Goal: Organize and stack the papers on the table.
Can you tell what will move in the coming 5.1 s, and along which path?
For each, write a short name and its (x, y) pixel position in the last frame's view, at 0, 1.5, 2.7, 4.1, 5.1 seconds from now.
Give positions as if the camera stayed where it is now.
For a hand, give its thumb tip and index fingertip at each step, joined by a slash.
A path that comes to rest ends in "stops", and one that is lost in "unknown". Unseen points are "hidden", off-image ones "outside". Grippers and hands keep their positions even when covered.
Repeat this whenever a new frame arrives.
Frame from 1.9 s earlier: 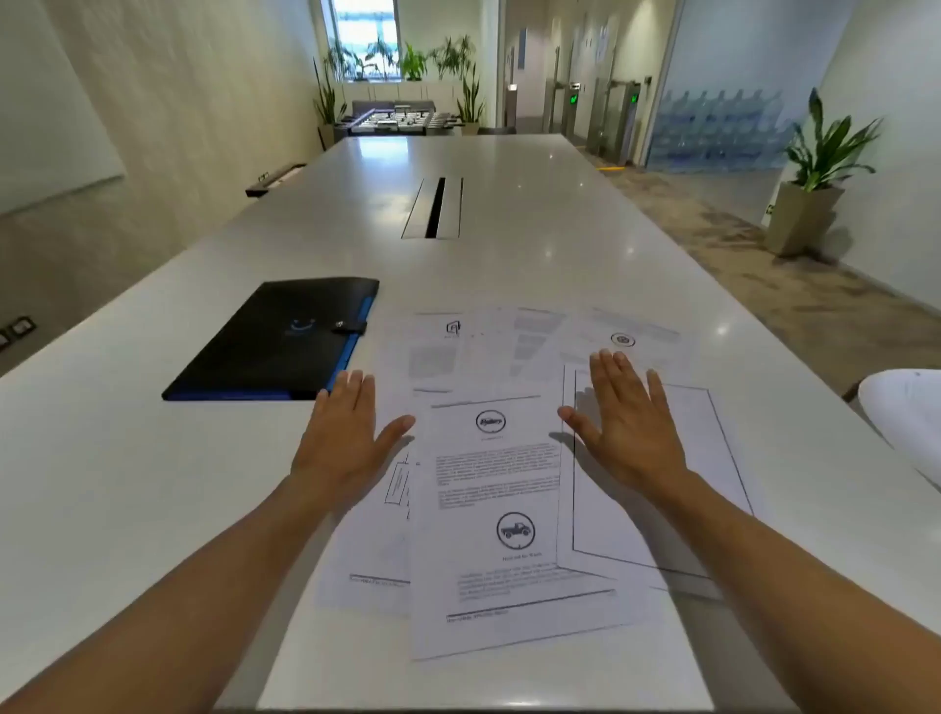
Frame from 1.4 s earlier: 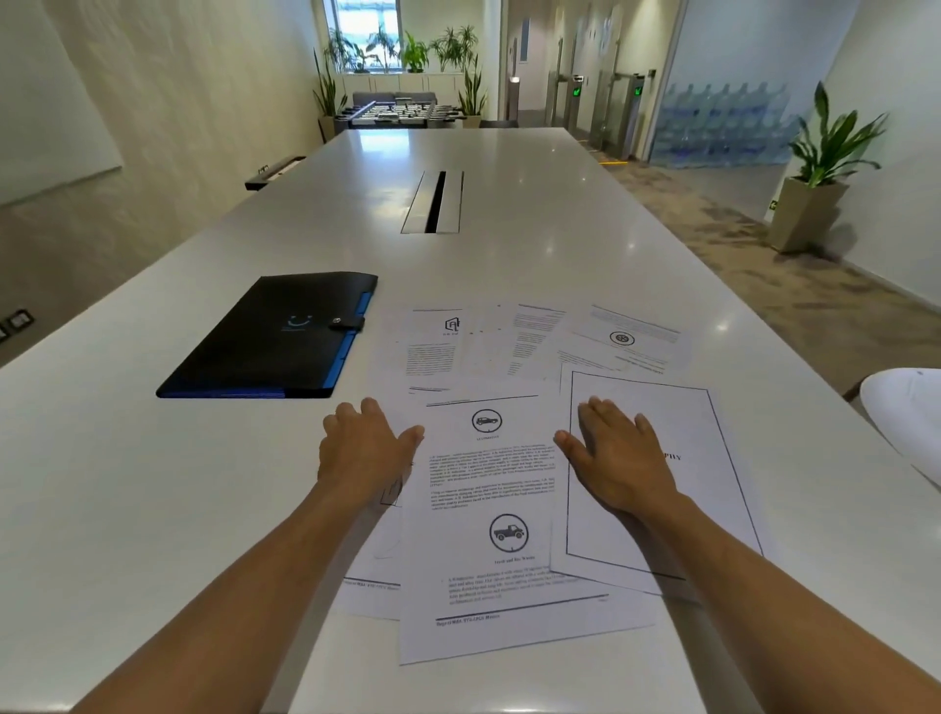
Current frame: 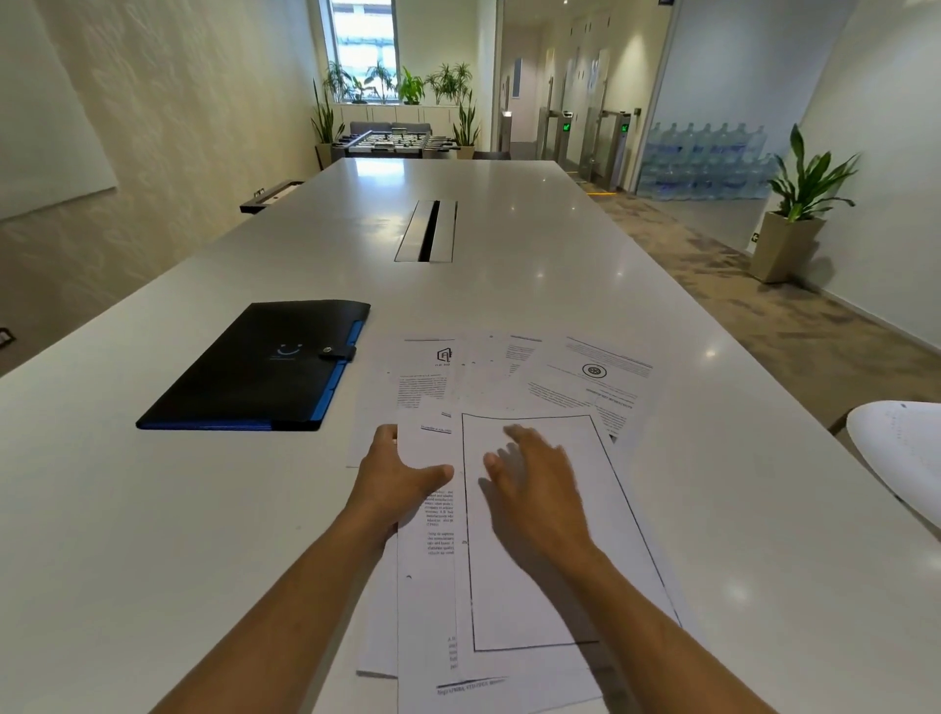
white printed papers: (507, 515) (522, 375) (569, 406) (503, 409) (514, 333)
left hand: (453, 468)/(418, 429) (475, 336)/(421, 281) (419, 421)/(369, 381) (450, 416)/(435, 385) (482, 316)/(456, 286)
right hand: (492, 452)/(508, 421) (581, 390)/(600, 344) (623, 420)/(653, 395) (570, 407)/(592, 378) (565, 328)/(576, 294)

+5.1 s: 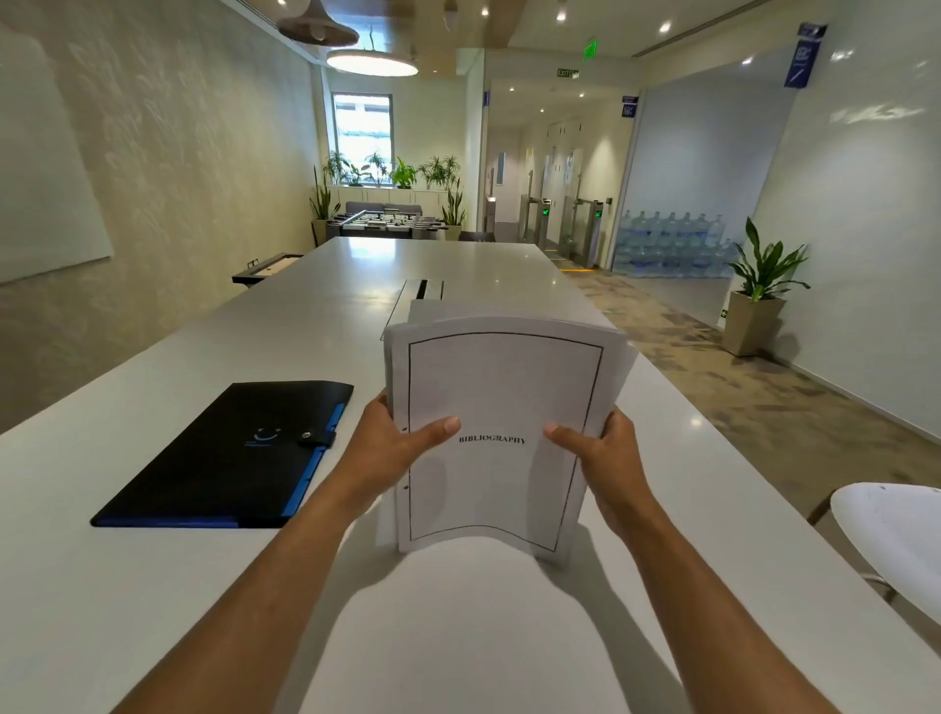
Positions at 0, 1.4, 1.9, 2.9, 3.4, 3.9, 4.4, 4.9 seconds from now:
white printed papers: (494, 437) (497, 436) (497, 437) (501, 441) (505, 440) (494, 401) (519, 439) (493, 441)
left hand: (463, 420)/(438, 384) (460, 354)/(440, 319) (459, 394)/(435, 372) (452, 447)/(447, 430) (455, 449)/(451, 434) (472, 442)/(458, 442) (403, 420)/(362, 383) (413, 414)/(385, 384)
right hand: (545, 428)/(555, 394) (551, 385)/(585, 329) (545, 435)/(551, 395) (558, 479)/(560, 437) (553, 483)/(570, 448) (552, 484)/(568, 453) (610, 467)/(616, 438) (583, 448)/(604, 414)

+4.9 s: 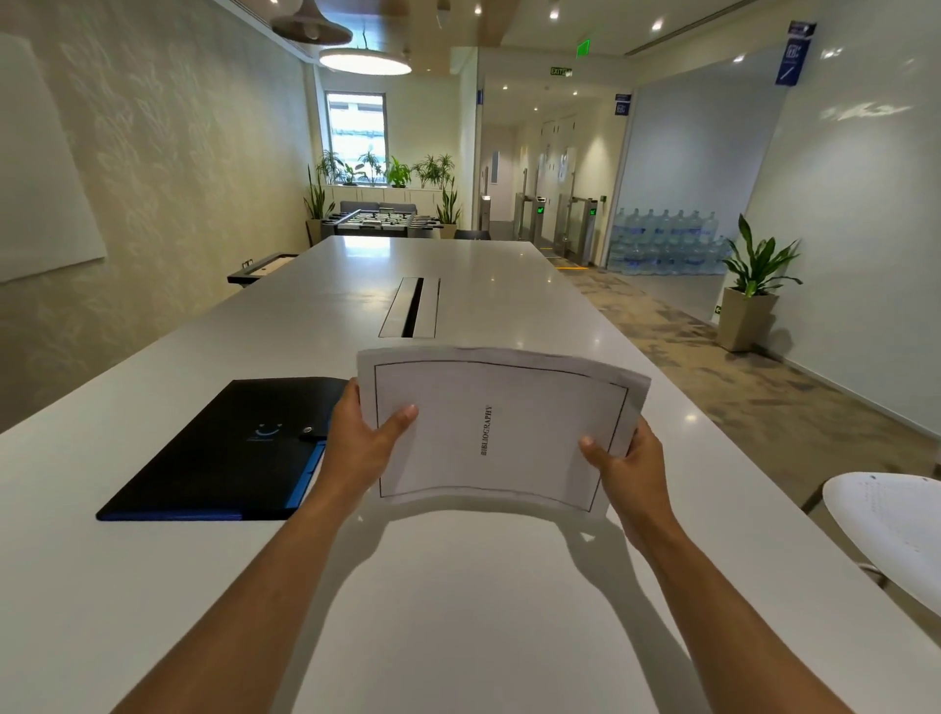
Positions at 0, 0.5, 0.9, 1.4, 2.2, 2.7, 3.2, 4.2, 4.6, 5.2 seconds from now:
white printed papers: (493, 430) (485, 444) (487, 445) (487, 447) (505, 413) (469, 408) (471, 393) (484, 432) (489, 426) (479, 447)
left hand: (415, 405)/(387, 376) (421, 410)/(387, 337) (415, 400)/(402, 364) (403, 426)/(361, 361) (387, 409)/(384, 392) (425, 410)/(401, 397) (422, 391)/(404, 385) (435, 420)/(427, 400) (438, 419)/(436, 410) (415, 420)/(399, 416)
right hand: (580, 436)/(601, 402) (567, 427)/(609, 356) (583, 411)/(597, 366) (584, 435)/(617, 383) (588, 457)/(595, 431) (512, 499)/(531, 471) (514, 491)/(534, 467) (542, 446)/(558, 419) (548, 440)/(553, 423) (540, 447)/(548, 429)

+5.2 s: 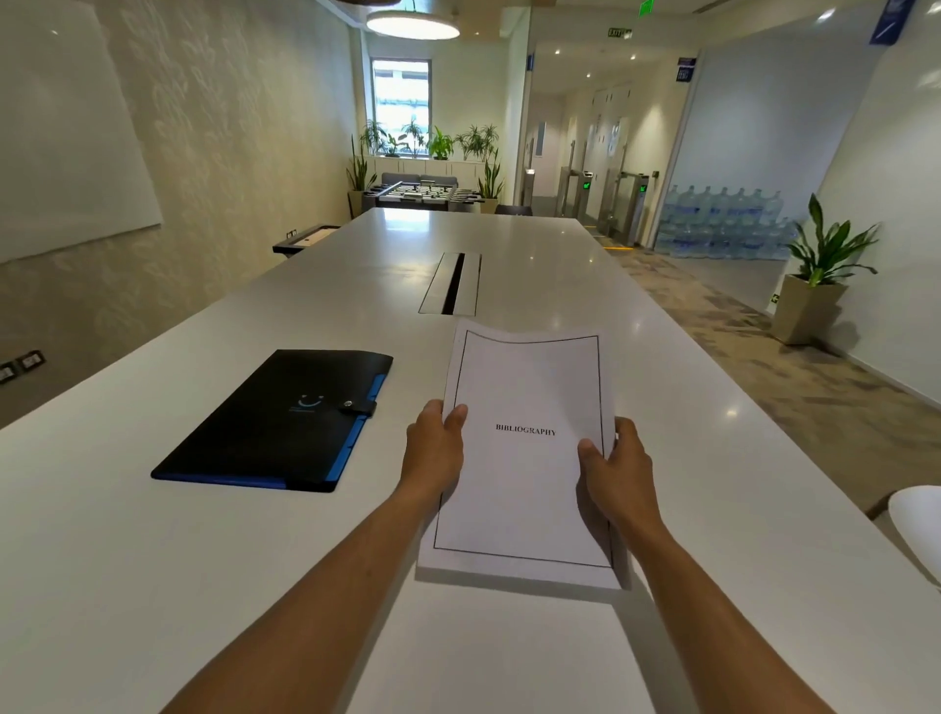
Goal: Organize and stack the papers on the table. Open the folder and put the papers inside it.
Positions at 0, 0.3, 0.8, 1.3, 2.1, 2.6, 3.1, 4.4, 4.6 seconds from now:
white printed papers: (525, 436) (519, 473) (514, 485) stops
black and blue folder: (290, 415) (290, 415) (290, 415) (290, 415) (284, 464) (287, 468) (288, 468) (291, 452) (291, 450)
left hand: (459, 402)/(442, 397) (455, 451)/(447, 437) (459, 476)/(442, 438) (433, 443)/(425, 431) (348, 488)/(327, 516) (343, 487)/(337, 460) (342, 485)/(336, 455) (363, 470)/(366, 435) (336, 440)/(330, 418)
right hand: (589, 439)/(599, 421) (575, 474)/(591, 450) (570, 488)/(586, 477) (567, 462)/(580, 458) (374, 463)/(380, 444) (350, 452)/(369, 442) (349, 440)/(370, 441) (414, 426)/(413, 416) (412, 421)/(410, 410)

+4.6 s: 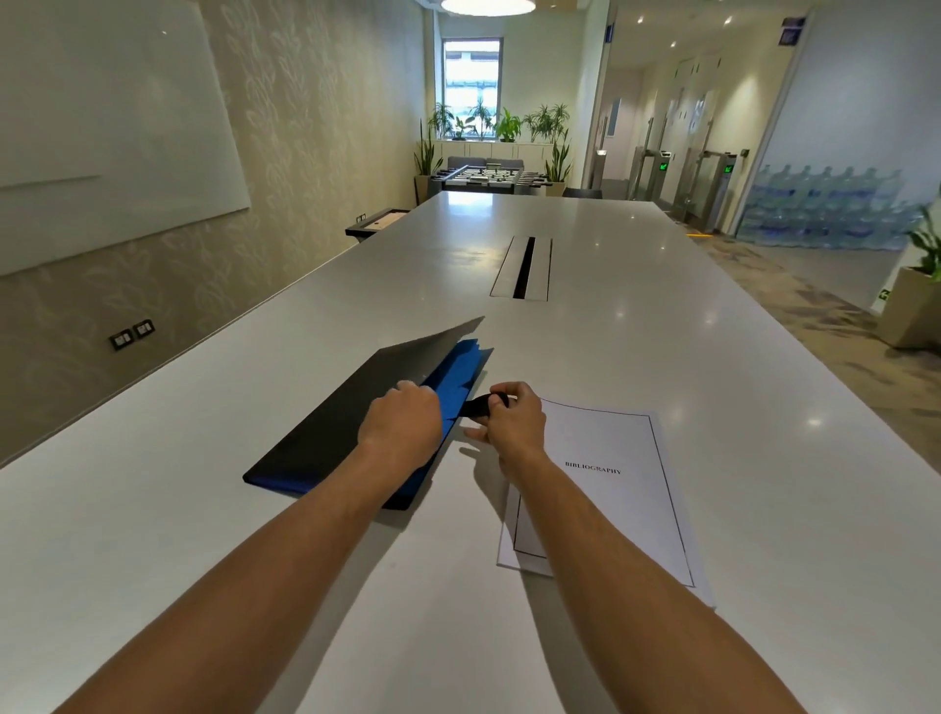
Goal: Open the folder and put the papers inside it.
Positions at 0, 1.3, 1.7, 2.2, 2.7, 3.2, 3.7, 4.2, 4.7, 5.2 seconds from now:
white printed papers: (594, 476) (594, 476) (594, 476) (594, 476) (594, 476) (597, 477) (597, 476) (596, 476) (603, 432) (556, 430)
black and blue folder: (382, 420) (391, 408) (400, 421) (394, 445) (393, 444) (392, 445) (392, 445) (392, 446) (397, 451) (424, 457)
left hand: (423, 413)/(417, 392) (405, 419)/(396, 375) (408, 406)/(434, 364) (456, 451)/(441, 464) (518, 503)/(446, 472) (513, 503)/(448, 471) (513, 504)/(449, 479) (512, 503)/(449, 479) (450, 460)/(444, 459) (476, 448)/(473, 457)
right hand: (493, 401)/(492, 390) (498, 388)/(495, 377) (504, 397)/(503, 380) (573, 424)/(597, 406) (630, 478)/(679, 476) (633, 475)/(654, 494) (629, 455)/(681, 457) (661, 492)/(664, 496) (673, 448)/(674, 432) (622, 440)/(609, 417)

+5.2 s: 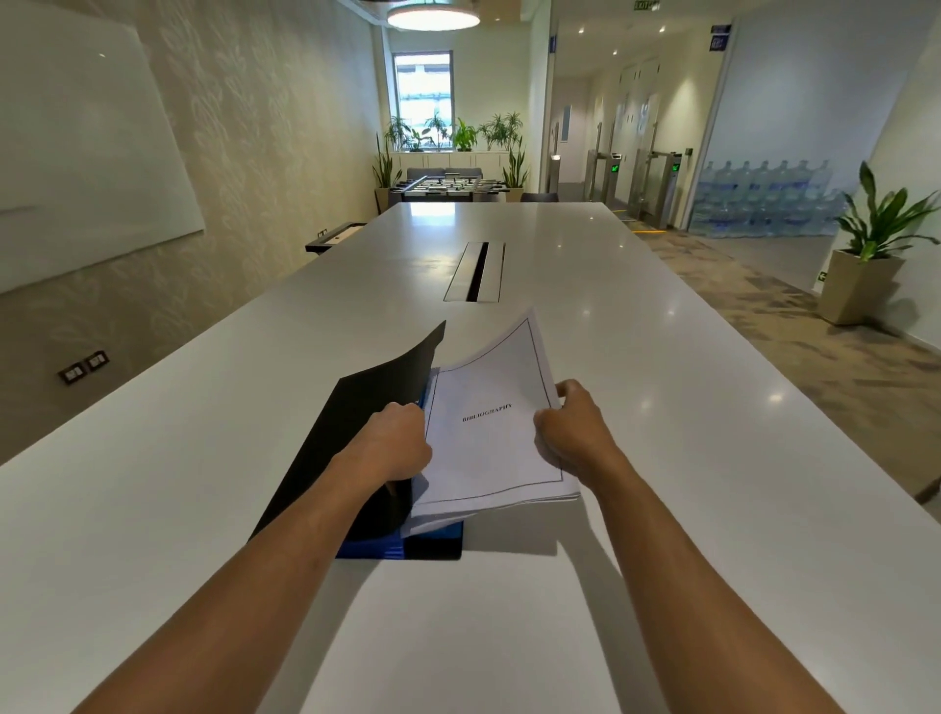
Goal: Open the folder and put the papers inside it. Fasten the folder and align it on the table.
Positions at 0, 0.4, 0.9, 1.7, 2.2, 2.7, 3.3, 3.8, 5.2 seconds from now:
white printed papers: (488, 418) (477, 425) (488, 462) hidden hidden hidden hidden hidden hidden
black and blue folder: (370, 456) (402, 461) (438, 465) (440, 467) (440, 469) (439, 469) (436, 467) (457, 466) (423, 332)
left hand: (418, 443)/(415, 451) (453, 441)/(449, 451) (485, 437)/(481, 433) (531, 476)/(498, 467) (497, 471)/(502, 443) (499, 469)/(502, 442) (444, 456)/(426, 424) (402, 452)/(364, 438) (380, 348)/(374, 343)
right hand: (549, 422)/(539, 402) (516, 422)/(522, 397) (463, 462)/(475, 440) (530, 452)/(537, 415) (509, 466)/(504, 446) (510, 476)/(501, 449) (500, 479)/(529, 465) (513, 474)/(536, 485) (449, 352)/(467, 341)

